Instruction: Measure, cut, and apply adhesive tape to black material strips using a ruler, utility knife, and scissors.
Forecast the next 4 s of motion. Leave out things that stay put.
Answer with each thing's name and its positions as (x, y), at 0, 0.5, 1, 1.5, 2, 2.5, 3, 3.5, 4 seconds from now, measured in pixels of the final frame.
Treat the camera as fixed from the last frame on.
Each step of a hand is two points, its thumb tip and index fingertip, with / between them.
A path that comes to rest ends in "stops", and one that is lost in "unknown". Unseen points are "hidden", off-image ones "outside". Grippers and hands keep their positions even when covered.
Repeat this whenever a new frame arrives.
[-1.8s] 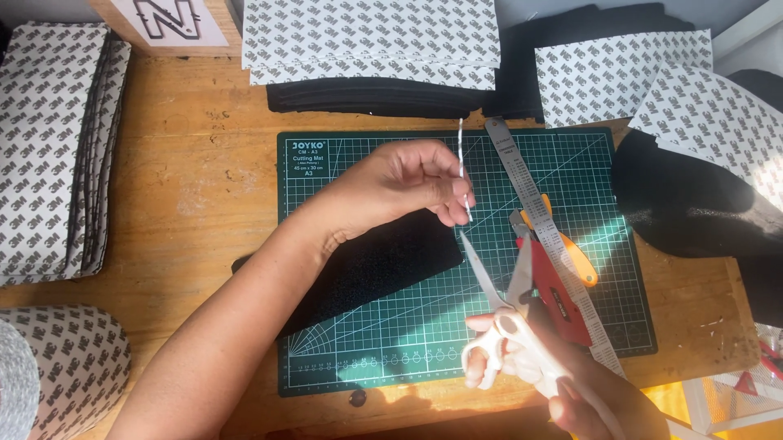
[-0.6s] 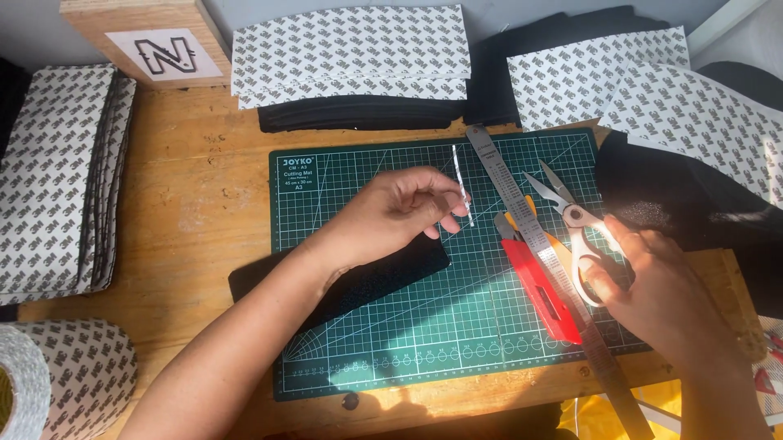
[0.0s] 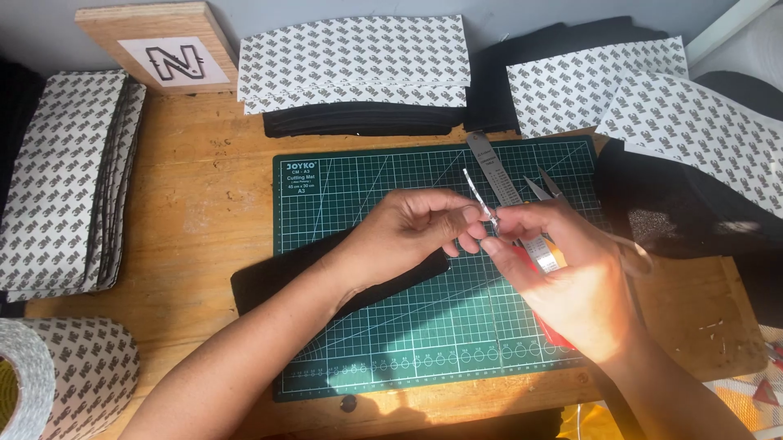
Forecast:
thin white tape offcut: (481, 202) (488, 215) (486, 225) (487, 223) (489, 235) (489, 230) (519, 240) (498, 248) (518, 253)
left hand: (473, 215)/(489, 222) (480, 237)/(492, 228) (474, 239)/(489, 241) (473, 250)/(486, 255) (471, 246)/(486, 250) (470, 234)/(488, 237) (471, 226)/(489, 226) (479, 238)/(494, 241) (469, 225)/(490, 226)
right hand: (490, 240)/(501, 215) (500, 238)/(501, 228) (496, 250)/(493, 235) (496, 249)/(494, 214) (492, 241)/(483, 205) (490, 238)/(494, 229) (532, 239)/(540, 238) (505, 235)/(510, 238) (529, 250)/(536, 248)

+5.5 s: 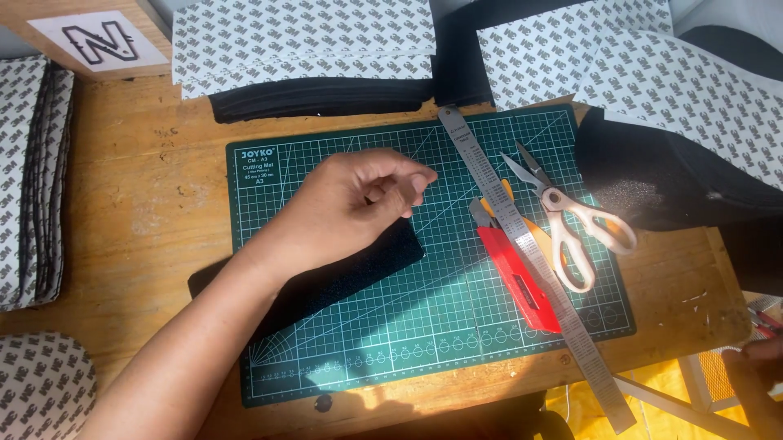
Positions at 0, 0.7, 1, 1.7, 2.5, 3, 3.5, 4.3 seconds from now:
black strip with patterned adhesive backing: (321, 276) (321, 276) (321, 276) (321, 276) (321, 276) (321, 276) (321, 276) (303, 267)
left hand: (420, 187)/(436, 186) (489, 192)/(494, 200) (497, 193)/(500, 199) (502, 182)/(512, 171) (528, 169)/(526, 185) (546, 189)/(527, 210) (527, 196)/(521, 209) (380, 249)/(360, 200)

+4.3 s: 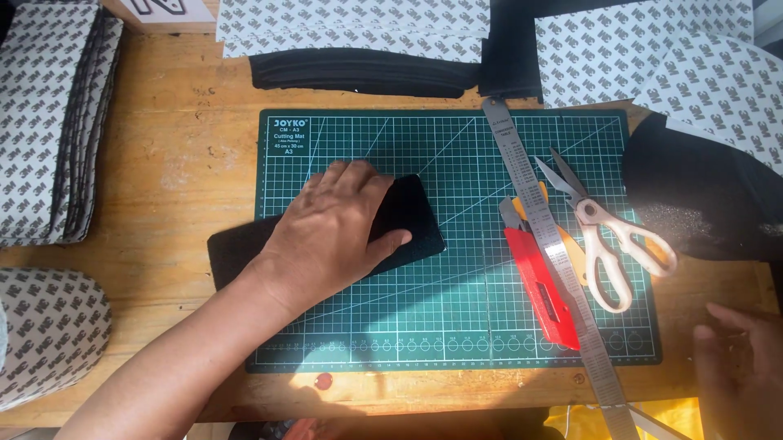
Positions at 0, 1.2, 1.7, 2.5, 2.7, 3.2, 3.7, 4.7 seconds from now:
red utility knife: (538, 286) (538, 286) (538, 286) (544, 269) (543, 276) (544, 284) (544, 284) (539, 291)
left hand: (405, 234)/(391, 181) (379, 240)/(348, 179) (346, 296)/(333, 237) (359, 298)/(345, 227) (355, 294)/(344, 229) (344, 289)/(335, 228) (469, 351)/(502, 280) (521, 327)/(529, 275)
right hand: (706, 332)/(713, 302) (417, 225)/(420, 185) (619, 256)/(606, 239) (568, 311)/(584, 264) (589, 276)/(591, 266) (592, 260)/(599, 246) (566, 266)/(583, 262) (612, 376)/(612, 330)

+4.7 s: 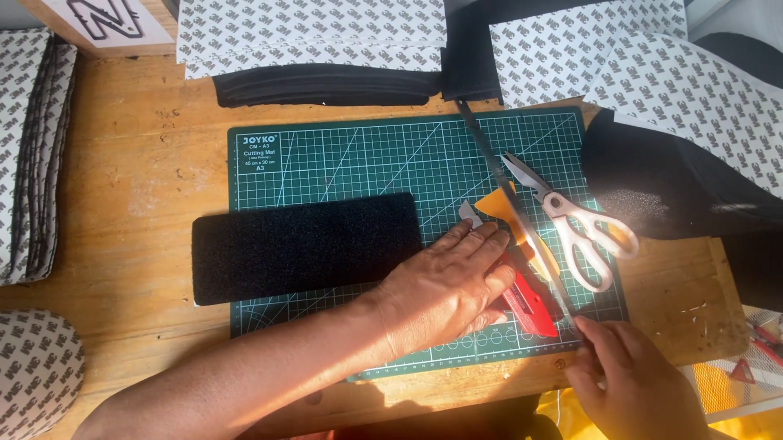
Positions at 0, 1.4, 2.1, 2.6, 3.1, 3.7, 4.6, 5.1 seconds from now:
black strip with patterned adhesive backing: (307, 248) (307, 248) (307, 248) (306, 246) (307, 244) (308, 246) (330, 237) (365, 263)
red utility knife: (516, 284) (509, 296) (547, 248) (538, 247) stops
steel ruler: (538, 254) (575, 214) stops
orange plastic scraper: (519, 229) (509, 240) (545, 249) (404, 243) (425, 322) (452, 271) (442, 212) (376, 254)
left hand: (502, 320)/(505, 269) (497, 362)/(500, 281) (398, 288)/(448, 236) (352, 252)/(349, 214) (353, 253)/(351, 213) (353, 253)/(353, 215) (343, 269)/(368, 250) (375, 338)/(375, 310)
right hand: (591, 358)/(587, 314) (527, 274)/(546, 260) (564, 259)/(573, 250) (431, 255)/(409, 233) (462, 335)/(420, 297) (461, 298)/(442, 269) (442, 207)/(439, 198) (444, 265)/(371, 235)

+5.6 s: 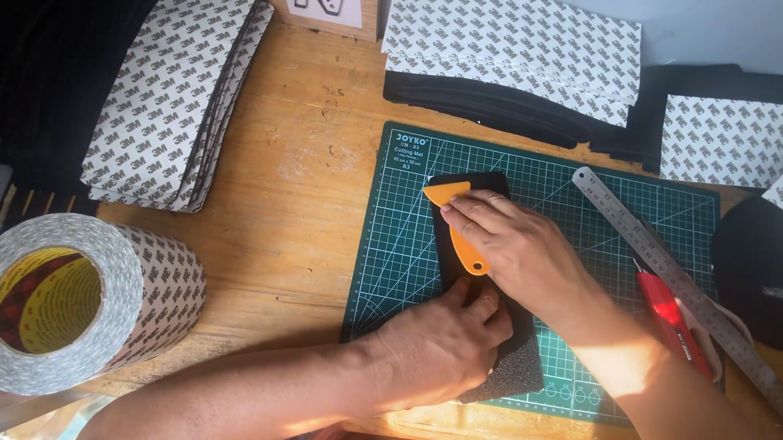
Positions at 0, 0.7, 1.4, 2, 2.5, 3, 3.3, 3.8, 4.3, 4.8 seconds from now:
black strip with patterned adhesive backing: (485, 288) (489, 289) (478, 285) (485, 258) (484, 247) (474, 237) (474, 237) (474, 237) (476, 240) (482, 263)
orange plastic scraper: (460, 224) (519, 212) (550, 405) (505, 414) (597, 382) (512, 413) (523, 354) (516, 421) (608, 362) (491, 279)
left hand: (477, 358)/(479, 342) (499, 353)/(495, 322) (469, 244)/(462, 203) (481, 247)/(463, 187) (478, 227)/(464, 179) (498, 281)/(496, 232) (498, 280)/(495, 231) (498, 280)/(495, 229) (480, 279)/(500, 241) (479, 343)/(489, 340)
right hand: (496, 236)/(444, 208) (542, 246)/(509, 188) (561, 439)/(527, 375) outside/(486, 398) (600, 398)/(569, 354) (520, 391)/(505, 367) (529, 360)/(521, 339) (517, 410)/(502, 378) (572, 417)/(571, 338) (535, 280)/(475, 256)

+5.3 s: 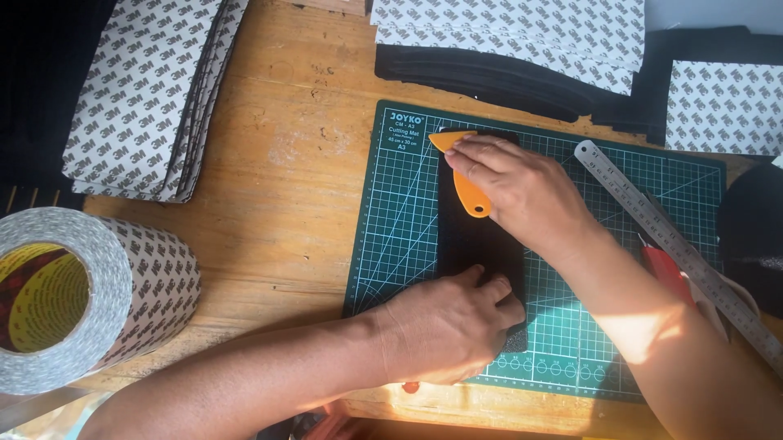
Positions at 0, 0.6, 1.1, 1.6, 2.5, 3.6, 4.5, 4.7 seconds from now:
black strip with patterned adhesive backing: (481, 242) (493, 245) (478, 245) (486, 247) (483, 246) (499, 233) (491, 221) (490, 219)
orange plastic scraper: (464, 172) (501, 161) (487, 321) (644, 299) (618, 277) (604, 227) (591, 267) (553, 267)
left hand: (478, 349)/(472, 333) (512, 333)/(505, 317) (466, 214)/(466, 176) (490, 282)/(500, 243) (481, 267)/(487, 224) (499, 246)/(494, 225) (483, 263)/(492, 218) (484, 277)/(495, 229)
right hand: (500, 180)/(445, 157) (533, 167)/(491, 137) (513, 322)/(471, 302) (614, 311)/(602, 301) (610, 274)/(555, 264) (593, 231)/(528, 235) (562, 291)/(544, 262) (542, 293)/(523, 273)

